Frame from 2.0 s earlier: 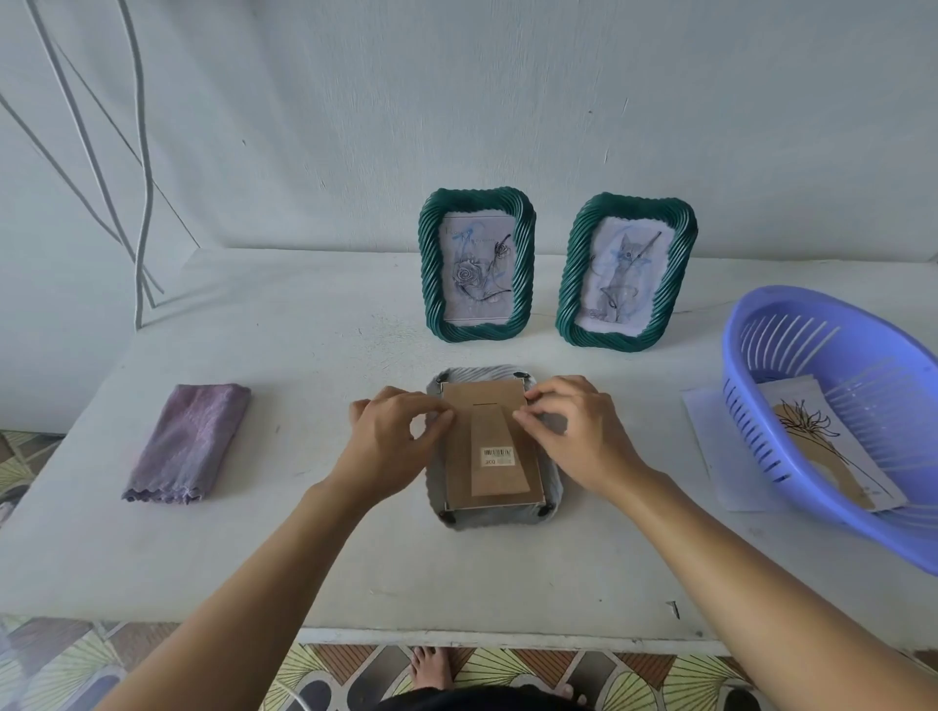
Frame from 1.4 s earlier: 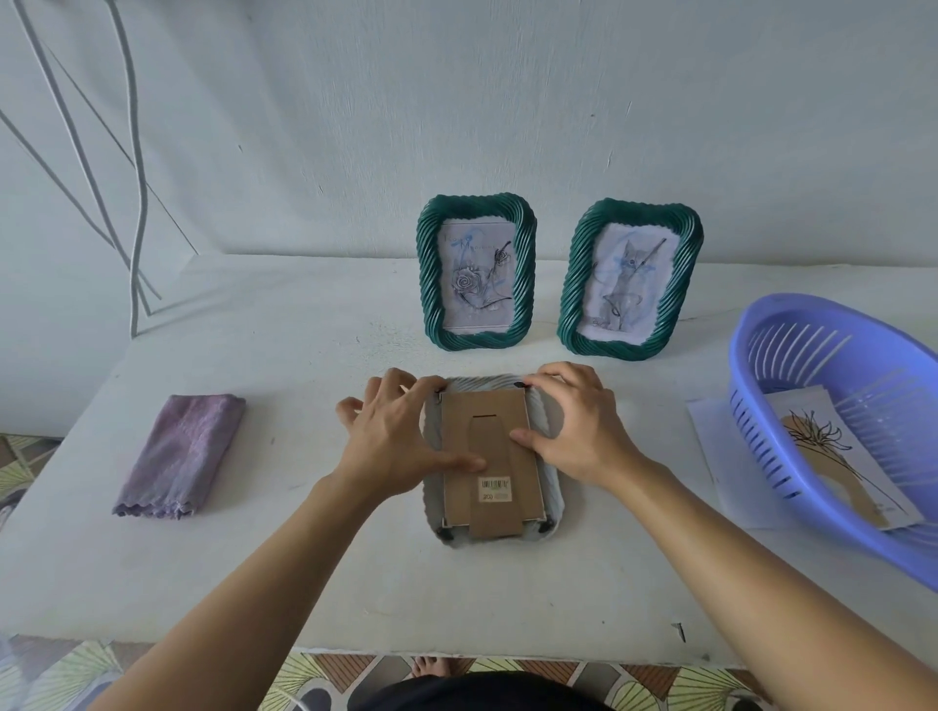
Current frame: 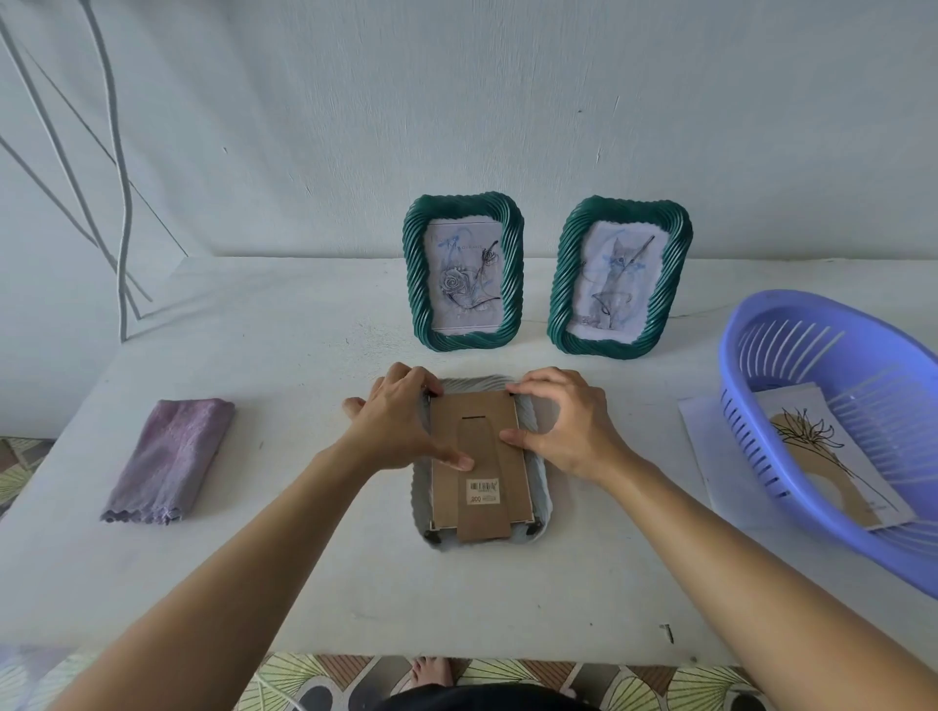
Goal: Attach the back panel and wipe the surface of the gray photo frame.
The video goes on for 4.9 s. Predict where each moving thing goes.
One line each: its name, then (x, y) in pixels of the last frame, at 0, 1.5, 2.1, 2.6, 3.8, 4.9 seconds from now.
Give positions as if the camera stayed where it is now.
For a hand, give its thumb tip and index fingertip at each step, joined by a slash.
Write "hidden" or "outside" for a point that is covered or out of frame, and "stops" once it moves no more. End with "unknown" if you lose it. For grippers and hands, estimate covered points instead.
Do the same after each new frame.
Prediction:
gray photo frame with leaf drawing: (481, 462) (479, 467) (479, 465) (481, 466) (483, 464) (462, 409)
left hand: (479, 459)/(441, 388) (442, 540)/(454, 477) (435, 500)/(447, 485) (446, 523)/(449, 482) (489, 481)/(491, 455) (474, 448)/(495, 402)
right hand: (498, 432)/(507, 385) (524, 513)/(503, 446) (523, 530)/(503, 446) (519, 517)/(505, 449) (547, 430)/(553, 420) (484, 388)/(478, 355)

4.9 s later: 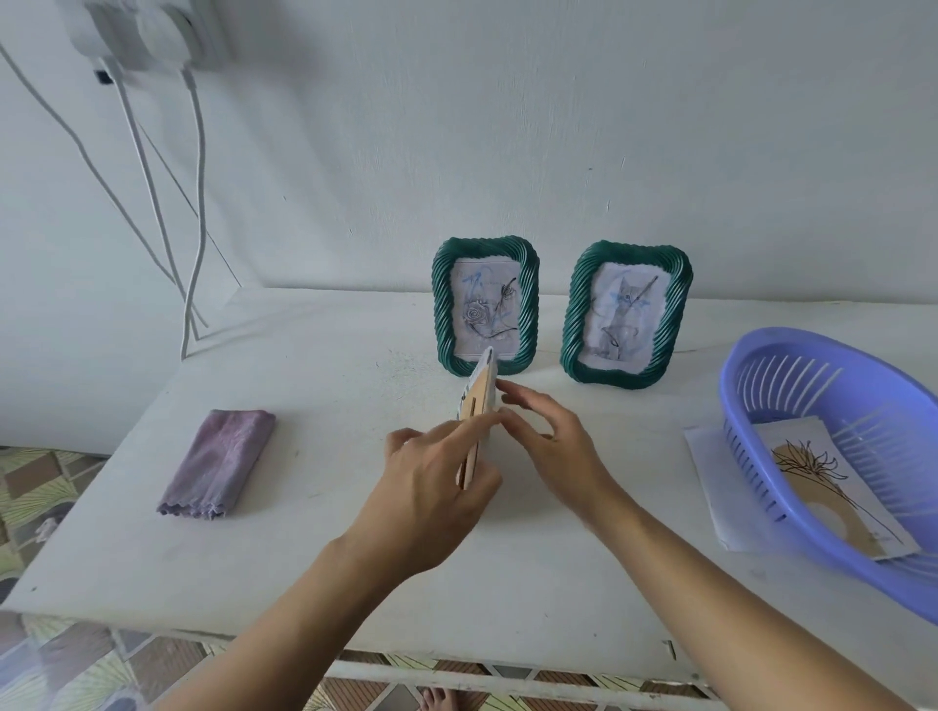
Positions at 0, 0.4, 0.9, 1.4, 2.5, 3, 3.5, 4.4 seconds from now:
gray photo frame with leaf drawing: (478, 419) (449, 453) (473, 473) stops
folded purple cloth: (218, 462) (218, 462) (218, 462) (218, 462) (345, 453) (484, 434) (483, 450) (457, 430)
left hand: (487, 454)/(507, 415) (408, 453)/(417, 422) (426, 490)/(435, 457) (289, 444)/(283, 425) (335, 432)/(343, 412) (445, 419)/(459, 392) (419, 476)/(430, 426) (423, 491)/(425, 424)
right hand: (498, 405)/(494, 376) (493, 456)/(491, 429) (510, 466)/(512, 442) (514, 466)/(519, 451) (497, 438)/(496, 414) (485, 428)/(494, 378) (502, 443)/(481, 401) (460, 448)/(456, 435)

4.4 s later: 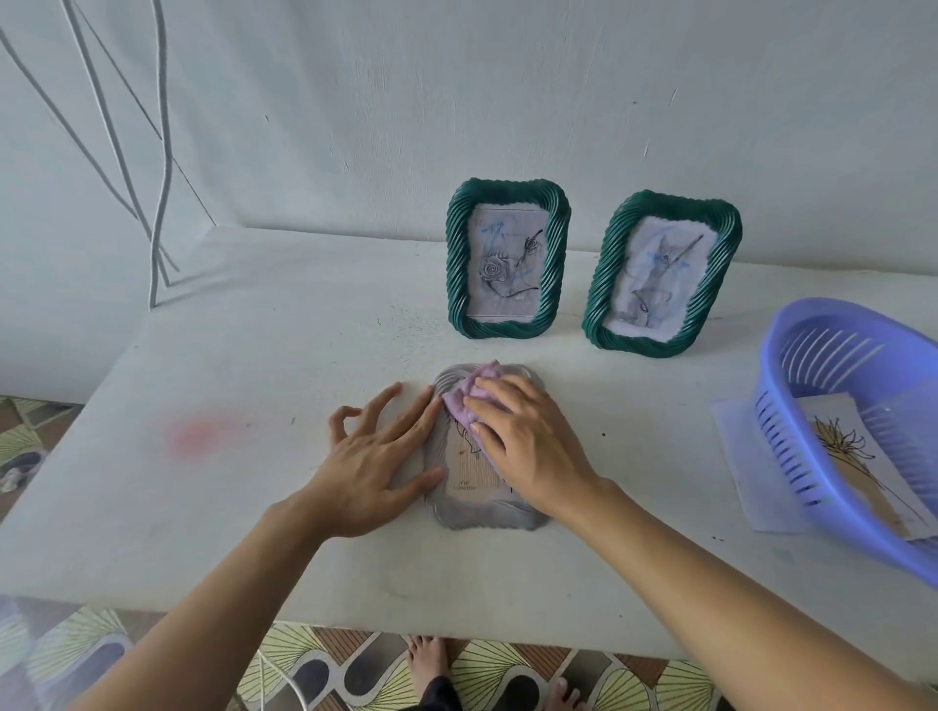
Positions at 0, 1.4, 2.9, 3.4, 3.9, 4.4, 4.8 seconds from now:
folded purple cloth: (475, 400) (464, 408) (504, 493) (506, 401) (461, 454) (503, 437) (509, 440)
left hand: (439, 466)/(439, 392) (442, 467)/(442, 392) (442, 468)/(440, 392) (443, 468)/(443, 392) (443, 469)/(437, 394) (460, 430)/(463, 432) (496, 419)/(492, 396)
right hand: (478, 419)/(471, 404) (472, 419)/(462, 417) (525, 487)/(505, 498) (522, 412)/(507, 415) (468, 467)/(459, 473) (492, 417)/(491, 396) (512, 419)/(510, 395)

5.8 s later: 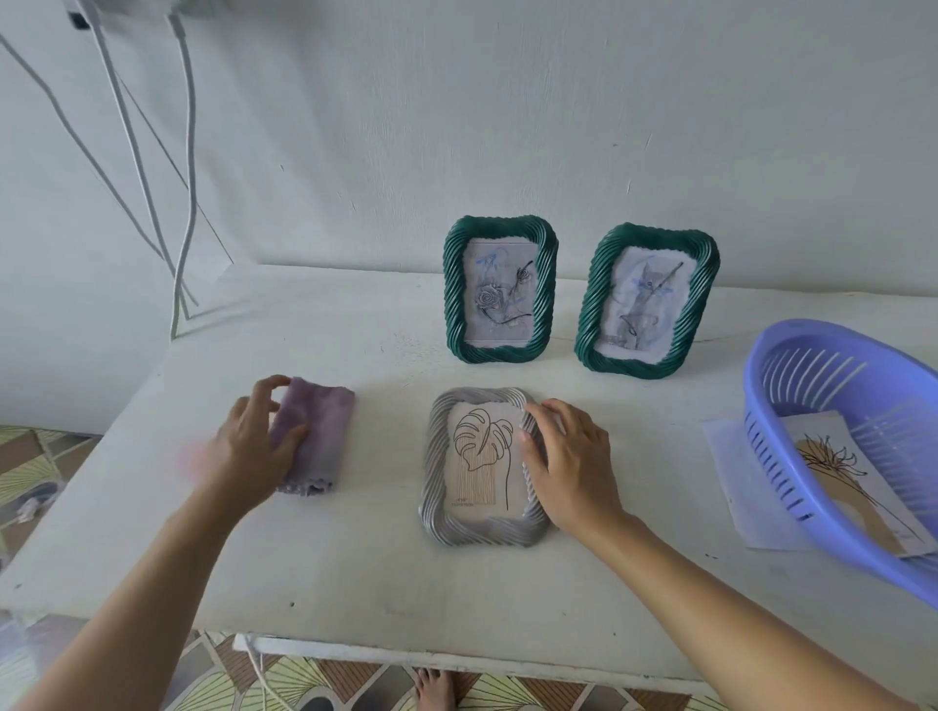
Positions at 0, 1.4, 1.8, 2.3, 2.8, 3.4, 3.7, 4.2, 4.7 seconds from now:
gray photo frame with leaf drawing: (484, 468) (487, 467) (495, 434) (494, 423) (398, 333) (358, 271) (355, 289) stops
left hand: (303, 428)/(296, 385) (445, 435)/(435, 431) (446, 419)/(438, 387) (444, 382)/(466, 383) (342, 312)/(363, 304) (305, 260)/(309, 228) (309, 283)/(313, 249) (310, 290)/(314, 247) (313, 298)/(307, 247)
right hand: (525, 432)/(530, 414) (519, 431)/(533, 419) (537, 409)/(539, 392) (556, 379)/(551, 391) (461, 301)/(448, 296) (411, 247)/(398, 206) (414, 283)/(386, 233) (410, 296)/(386, 255) (410, 282)/(399, 236)

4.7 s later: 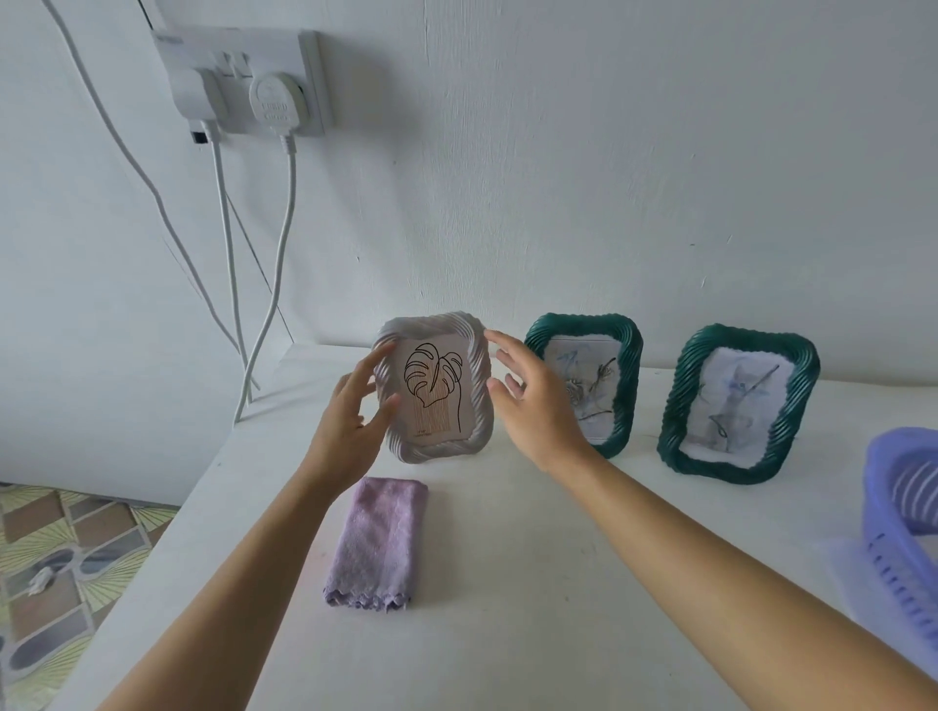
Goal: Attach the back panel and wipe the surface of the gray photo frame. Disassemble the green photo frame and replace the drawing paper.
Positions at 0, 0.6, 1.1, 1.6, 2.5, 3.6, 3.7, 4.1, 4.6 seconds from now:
green photo frame with snail drawing: (580, 386) (580, 386) (583, 386) (595, 428) (651, 574) (606, 565) (603, 571) (598, 579) (597, 579)
left hand: (394, 395)/(392, 344) (525, 388)/(524, 350) (533, 389)/(542, 340) (532, 411)/(543, 361) (583, 560)/(581, 532) (569, 575)/(574, 513) (553, 580)/(558, 515) (530, 596)/(550, 565) (548, 504)/(553, 493)
right hand: (496, 380)/(485, 335) (639, 389)/(646, 356) (627, 373)/(639, 328) (654, 393)/(649, 373) (692, 502)/(702, 515) (603, 536)/(584, 506) (603, 555)/(589, 516) (608, 577)/(594, 536) (612, 541)/(602, 517)

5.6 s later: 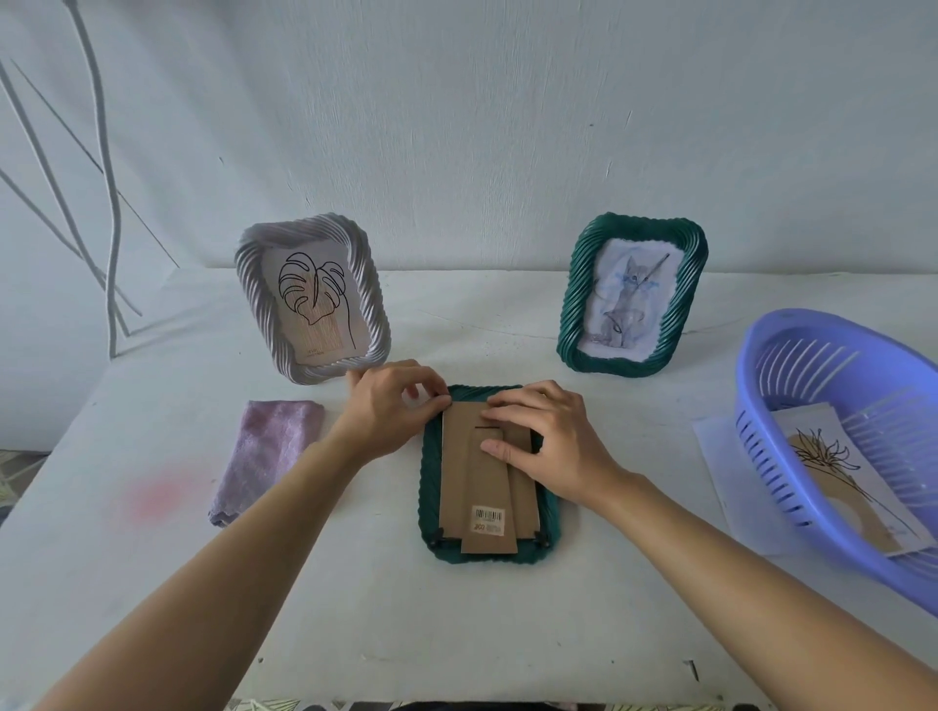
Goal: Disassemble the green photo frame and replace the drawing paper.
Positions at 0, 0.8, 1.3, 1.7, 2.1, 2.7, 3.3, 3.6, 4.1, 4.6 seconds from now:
left hand: (448, 393)/(442, 396) (444, 392)/(438, 398) (443, 382)/(439, 393) (437, 525)/(439, 505) (445, 555)/(435, 525) (441, 555)/(437, 529) (439, 552)/(440, 535) (437, 555)/(440, 541) (457, 473)/(450, 469) (524, 489)/(457, 445)
right hand: (486, 438)/(484, 411) (524, 399)/(528, 398) (525, 395)/(525, 393) (542, 494)/(539, 486) (530, 551)/(533, 525) (533, 549)/(529, 523) (535, 553)/(525, 532) (536, 553)/(524, 537) (535, 456)/(533, 436) (545, 444)/(539, 426)

